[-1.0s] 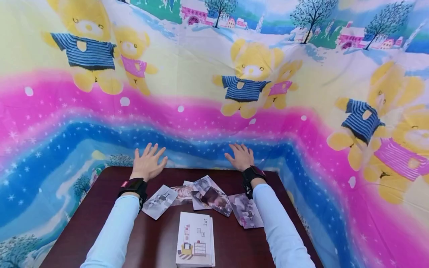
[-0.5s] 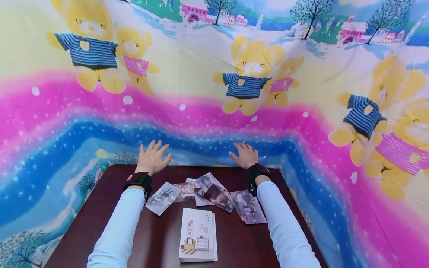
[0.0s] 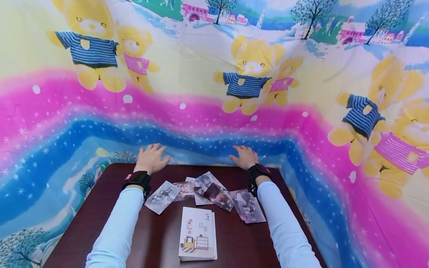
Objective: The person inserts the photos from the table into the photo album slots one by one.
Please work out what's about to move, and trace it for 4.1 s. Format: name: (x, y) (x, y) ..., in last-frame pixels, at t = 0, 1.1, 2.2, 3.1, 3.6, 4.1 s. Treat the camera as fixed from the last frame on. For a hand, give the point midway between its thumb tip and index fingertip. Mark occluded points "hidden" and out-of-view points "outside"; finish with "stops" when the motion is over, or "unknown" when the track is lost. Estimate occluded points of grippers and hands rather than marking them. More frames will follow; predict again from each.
white photo album: (198, 233) (198, 233) (198, 226) (179, 230) stops
left hand: (168, 152) (175, 180) (197, 244) (148, 244) (151, 248) (149, 232)
right hand: (232, 152) (227, 182) (214, 235) (204, 245) stops

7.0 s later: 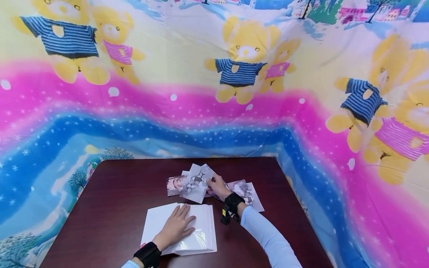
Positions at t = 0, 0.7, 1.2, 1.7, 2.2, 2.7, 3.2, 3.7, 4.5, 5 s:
light gray photo: (197, 183) (193, 186) (197, 188) (197, 188) (196, 189) (195, 189) (194, 190) (192, 196) (191, 219) (191, 223)
left hand: (194, 224) (195, 223) (195, 222) (195, 219) (195, 218) (194, 218) (193, 217) (193, 221) (186, 242) (187, 241)
right hand: (206, 178) (203, 183) (207, 184) (206, 181) (204, 182) (202, 196) (200, 197) (198, 191) (196, 195) (196, 197)

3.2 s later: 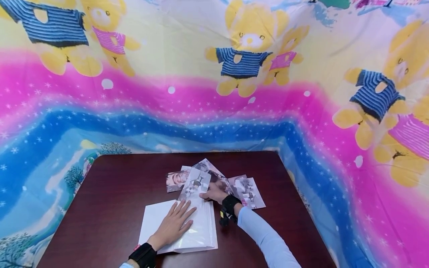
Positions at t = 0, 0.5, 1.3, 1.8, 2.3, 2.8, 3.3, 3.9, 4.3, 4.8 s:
light gray photo: (194, 187) (192, 193) (191, 216) (191, 221) hidden hidden hidden hidden hidden hidden
left hand: (194, 216) (194, 220) (186, 241) (187, 240) (165, 206) (153, 220) (177, 224) (176, 214) (167, 191) (167, 190)
right hand: (200, 194) (198, 188) (196, 192) (196, 194) (173, 209) (163, 243) (191, 228) (208, 209) (200, 224) (199, 225)

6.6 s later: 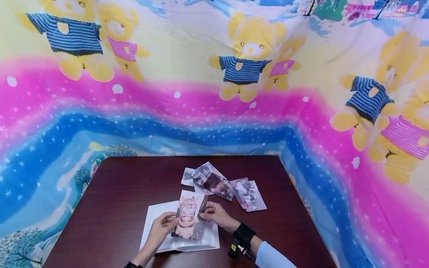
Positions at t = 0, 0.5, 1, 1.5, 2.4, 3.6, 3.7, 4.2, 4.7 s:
pinkish portrait photo: (189, 215) (197, 210) (196, 182) (194, 181) (199, 185) (198, 188) (198, 189) (193, 199) (194, 212)
left hand: (177, 216) (183, 220) (198, 219) (199, 220) (200, 219) (199, 216) (199, 216) (196, 225) (191, 240)
right hand: (202, 214) (207, 198) (210, 176) (207, 179) (210, 177) (210, 181) (209, 180) (199, 185) (198, 192)

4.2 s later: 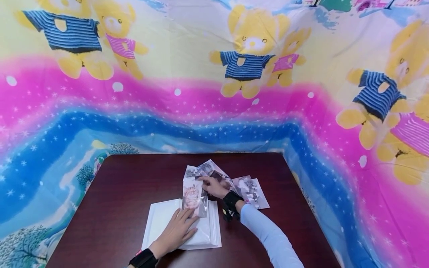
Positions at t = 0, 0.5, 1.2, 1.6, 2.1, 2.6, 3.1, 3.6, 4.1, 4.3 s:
pinkish portrait photo: (194, 198) (195, 212) (193, 220) hidden hidden hidden hidden hidden hidden hidden
left hand: (197, 224) (192, 239) (189, 232) (168, 201) (155, 216) (173, 216) (175, 217) (177, 221) stops
right hand: (200, 183) (200, 191) (200, 191) (178, 207) (179, 225) (206, 217) (233, 203) (230, 199) (229, 195) (230, 194)

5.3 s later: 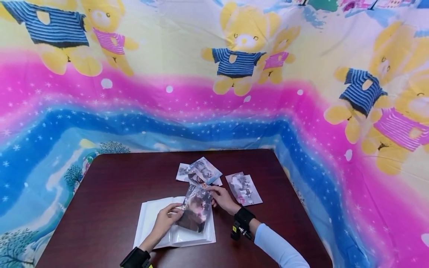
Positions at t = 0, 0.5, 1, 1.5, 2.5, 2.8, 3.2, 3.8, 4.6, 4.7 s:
dark purplish photo: (195, 208) (191, 197) (191, 178) (190, 177) (194, 182) (194, 183) (188, 185) (188, 201) (189, 219) (189, 218)
left hand: (181, 208) (177, 200) (186, 210) (191, 211) (192, 210) (191, 210) (192, 216) (191, 235) stops
right hand: (209, 191) (201, 196) (202, 179) (201, 179) (203, 183) (201, 183) (197, 178) (194, 183) (195, 197) (196, 197)

